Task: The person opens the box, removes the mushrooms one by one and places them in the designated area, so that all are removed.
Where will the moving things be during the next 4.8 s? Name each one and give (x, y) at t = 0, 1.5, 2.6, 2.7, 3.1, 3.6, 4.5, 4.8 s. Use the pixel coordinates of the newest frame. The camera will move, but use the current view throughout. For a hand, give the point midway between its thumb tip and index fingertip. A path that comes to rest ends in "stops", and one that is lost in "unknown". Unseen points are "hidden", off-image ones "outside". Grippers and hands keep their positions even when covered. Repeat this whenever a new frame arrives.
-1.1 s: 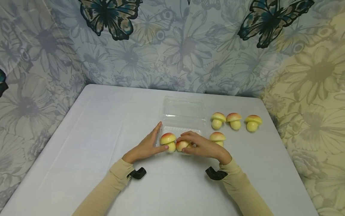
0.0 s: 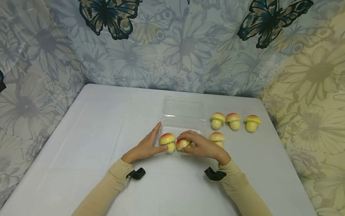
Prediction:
yellow toy mushroom with red cap: (184, 145) (185, 143) (188, 141) (188, 141) (190, 139) (189, 138) (192, 136) (193, 136)
right hand: (184, 146) (186, 143) (189, 140) (190, 139) (192, 138) (191, 136) (194, 135) (196, 134)

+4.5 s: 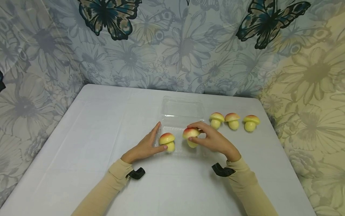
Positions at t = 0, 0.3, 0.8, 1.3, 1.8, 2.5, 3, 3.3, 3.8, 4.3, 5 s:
yellow toy mushroom with red cap: (191, 136) (193, 136) (195, 135) (197, 134) (200, 133) (206, 133) (208, 133) (209, 132) (211, 132) (215, 132) (219, 132)
right hand: (193, 134) (195, 134) (197, 133) (199, 132) (202, 130) (208, 129) (211, 129) (211, 129) (215, 128) (217, 128) (222, 127)

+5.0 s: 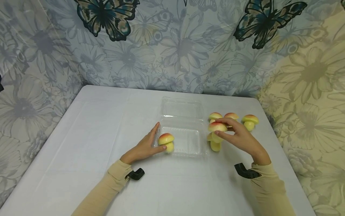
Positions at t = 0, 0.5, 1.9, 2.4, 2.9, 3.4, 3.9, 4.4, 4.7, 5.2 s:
yellow toy mushroom with red cap: (218, 131) (220, 131) (227, 130) (229, 131) (231, 131) (232, 132) (234, 133) (233, 134) (234, 135) (235, 137)
right hand: (221, 127) (223, 127) (231, 126) (233, 126) (235, 126) (237, 127) (238, 127) (238, 128) stops

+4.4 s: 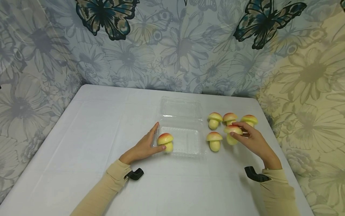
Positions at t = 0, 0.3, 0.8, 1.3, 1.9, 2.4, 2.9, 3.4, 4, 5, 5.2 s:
right hand: (238, 129) (238, 129) (239, 130) (239, 132) (238, 133) (236, 134) (236, 134) (236, 134) (239, 131) (228, 119) (223, 114)

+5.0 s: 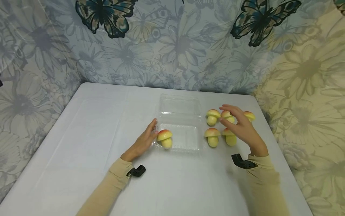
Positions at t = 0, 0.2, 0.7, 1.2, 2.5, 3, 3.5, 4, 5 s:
right hand: (225, 114) (221, 110) (206, 107) (195, 109) (179, 123) (173, 129) (170, 132) (169, 134) (166, 135)

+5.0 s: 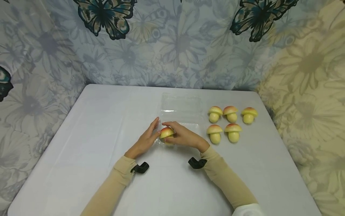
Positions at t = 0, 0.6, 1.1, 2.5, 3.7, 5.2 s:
yellow toy mushroom with red cap: (168, 136) (166, 136) (167, 136) (173, 130) (180, 131) (190, 125)
right hand: (168, 133) (166, 134) (166, 135) (174, 128) (180, 130) (191, 123)

